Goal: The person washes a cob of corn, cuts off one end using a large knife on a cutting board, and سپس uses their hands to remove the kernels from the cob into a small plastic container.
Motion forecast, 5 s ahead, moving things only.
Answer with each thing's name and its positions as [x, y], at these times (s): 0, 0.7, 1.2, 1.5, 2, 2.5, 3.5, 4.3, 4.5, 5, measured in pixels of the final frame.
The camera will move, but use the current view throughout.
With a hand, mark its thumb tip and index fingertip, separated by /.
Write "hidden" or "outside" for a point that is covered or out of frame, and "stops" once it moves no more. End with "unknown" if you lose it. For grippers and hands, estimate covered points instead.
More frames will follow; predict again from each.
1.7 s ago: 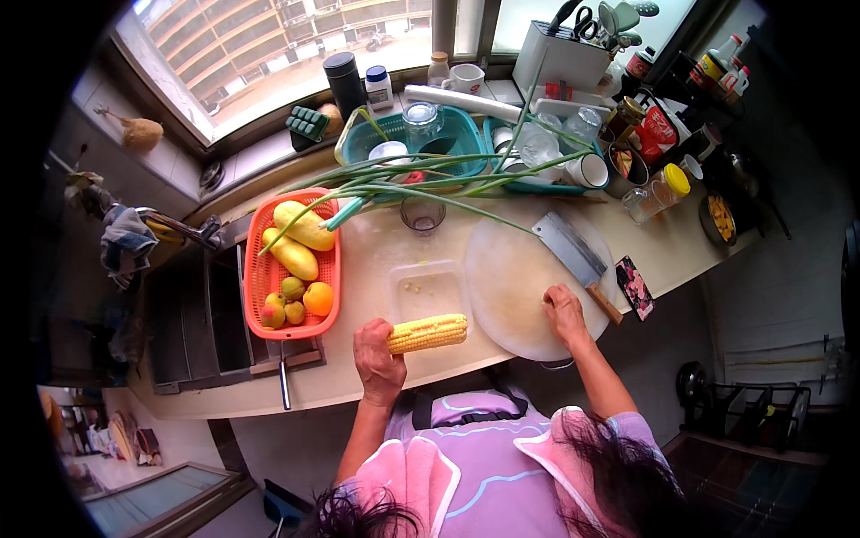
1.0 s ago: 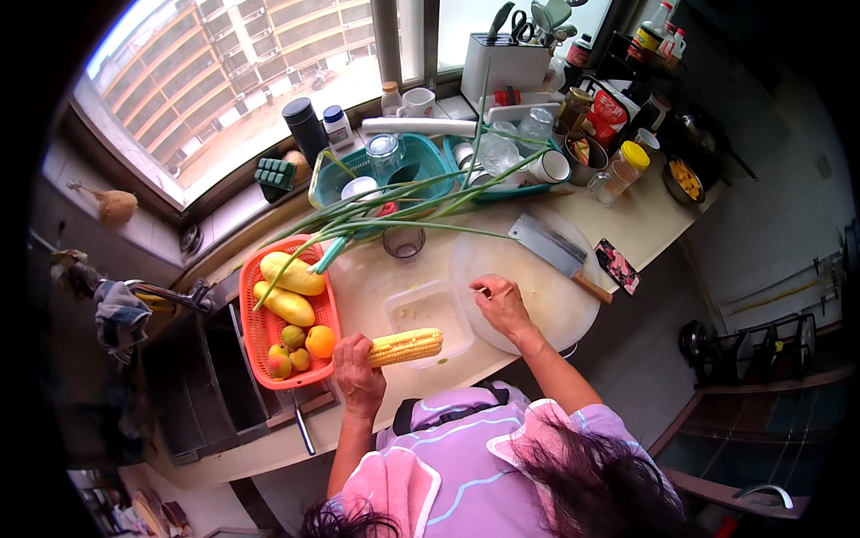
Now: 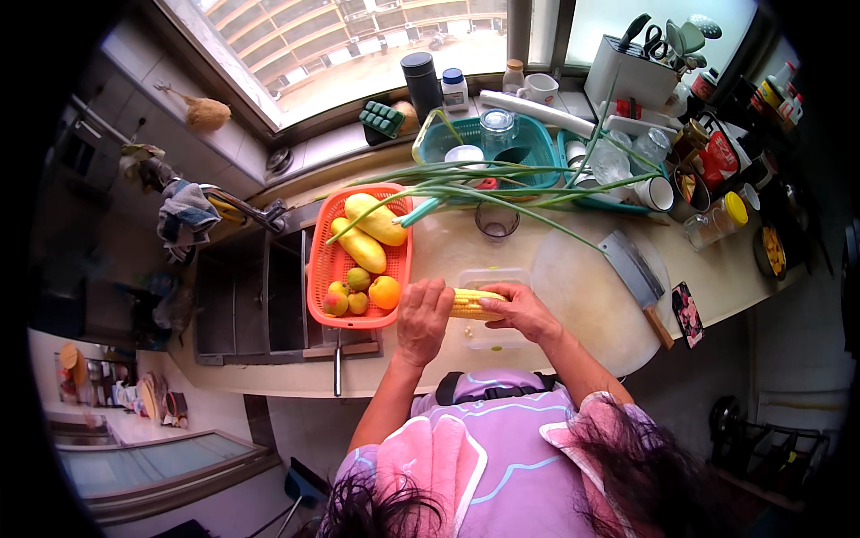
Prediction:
yellow corn cob: [468, 304] [465, 308] [467, 302] [483, 295] [518, 301] [520, 302] [517, 305] stops
left hand: [442, 305]/[448, 292] [440, 306]/[446, 293] [440, 296]/[447, 285] [450, 287]/[458, 267] [512, 291]/[486, 264] [499, 283]/[490, 263] [494, 278]/[494, 266] [500, 281]/[505, 272] stops
right hand: [483, 300]/[480, 295] [498, 307]/[481, 300] [494, 307]/[483, 297] [495, 324]/[485, 300] [517, 329]/[538, 312] [522, 330]/[542, 314] [517, 334]/[536, 318] [509, 335]/[532, 304] stops

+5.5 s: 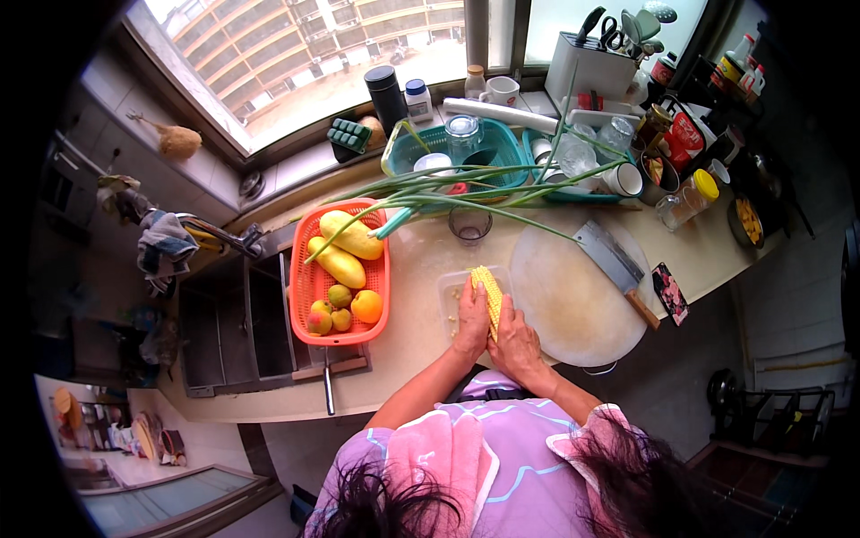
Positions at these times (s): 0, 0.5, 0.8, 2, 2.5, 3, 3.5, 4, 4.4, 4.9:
yellow corn cob: [489, 301] [491, 300] [489, 301] [485, 283] [486, 283] [486, 283] [486, 282] [491, 284] stops
left hand: [480, 285]/[483, 273] [477, 285]/[477, 272] [472, 287]/[475, 271] [478, 280]/[469, 261] [475, 286]/[474, 264] [478, 286]/[482, 271] [478, 284]/[486, 273] [449, 309]/[452, 293] [411, 307]/[407, 299] [410, 307]/[403, 300]
right hand: [492, 338]/[511, 295] [491, 337]/[510, 296] [491, 338]/[510, 296] [484, 322]/[504, 275] [487, 320]/[507, 276] [483, 320]/[505, 277] [484, 318]/[506, 275] [501, 325]/[509, 276] stops

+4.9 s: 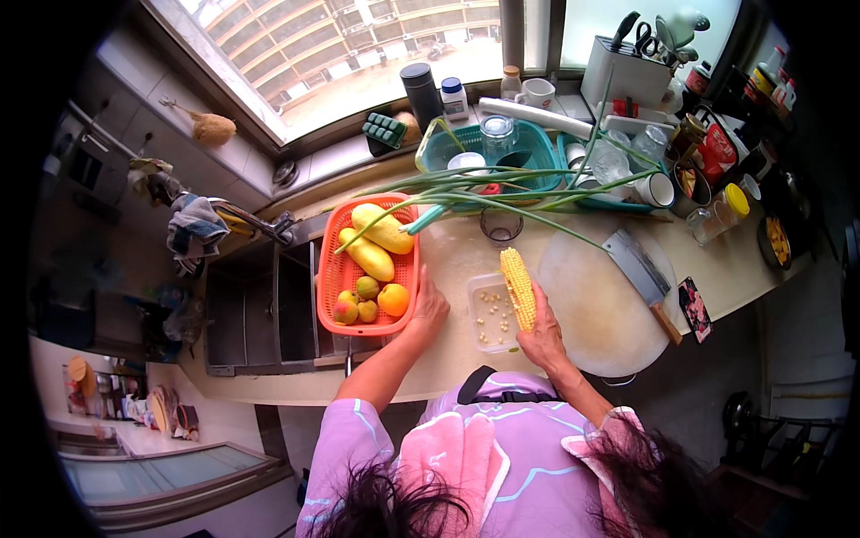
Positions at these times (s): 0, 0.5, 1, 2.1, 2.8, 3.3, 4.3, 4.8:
left hand: [436, 304]/[429, 296] [438, 296]/[433, 291] [481, 297]/[482, 296] [513, 294]/[522, 296] [504, 295]/[523, 289] [511, 301]/[507, 283] [510, 293]/[517, 284] [519, 304]/[520, 287]
right hand: [530, 328]/[535, 280] [526, 324]/[536, 279] [526, 327]/[536, 280] [505, 319]/[533, 280] [515, 311]/[526, 282] [522, 300]/[529, 281] [523, 299]/[535, 273] [530, 296]/[538, 276]

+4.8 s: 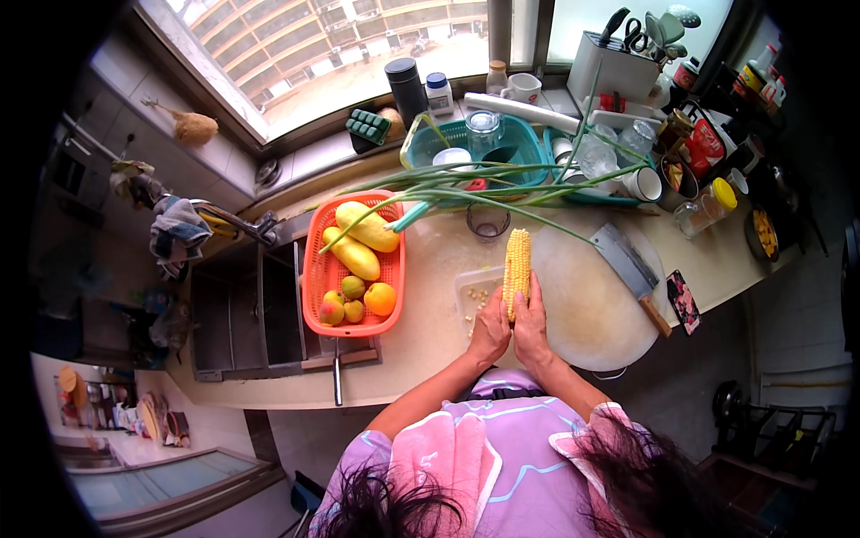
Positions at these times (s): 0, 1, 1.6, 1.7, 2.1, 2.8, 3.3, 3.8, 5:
left hand: [508, 300]/[508, 283] [499, 300]/[501, 292] [500, 296]/[500, 286] [493, 294]/[493, 288] [499, 307]/[500, 287] [495, 309]/[501, 294] [507, 317]/[509, 297] [506, 322]/[512, 301] [502, 320]/[504, 304]

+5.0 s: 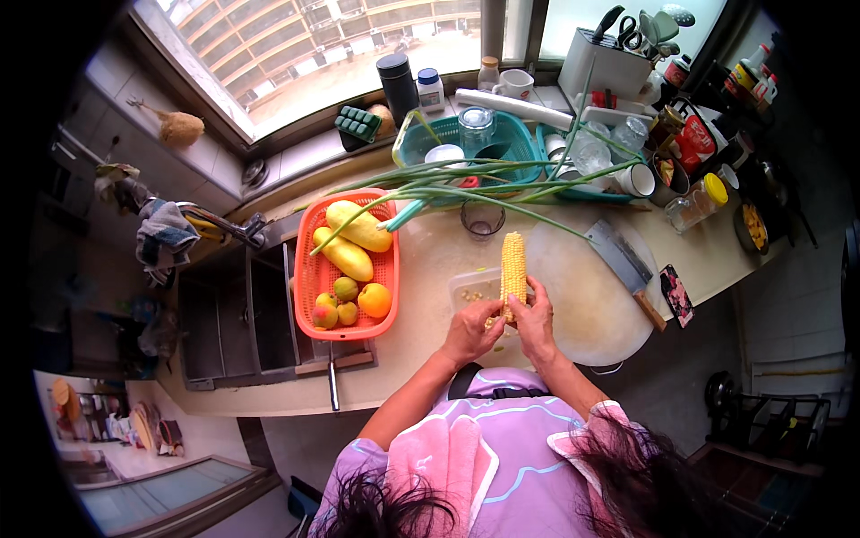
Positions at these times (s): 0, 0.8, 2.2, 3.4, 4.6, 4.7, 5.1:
yellow corn cob: [513, 276] [509, 276] [497, 278] [493, 290] [504, 296] stops
left hand: [499, 318]/[501, 302] [506, 290]/[501, 276] [489, 281]/[489, 275] [480, 273]/[482, 273] [486, 288]/[487, 276] [487, 287]/[486, 276] [489, 278]/[488, 272]
right hand: [509, 295]/[525, 276] [518, 293]/[516, 280] [506, 302]/[513, 278] [503, 312]/[507, 289] [520, 312]/[516, 292] [522, 310]/[515, 293] [516, 315]/[510, 297]

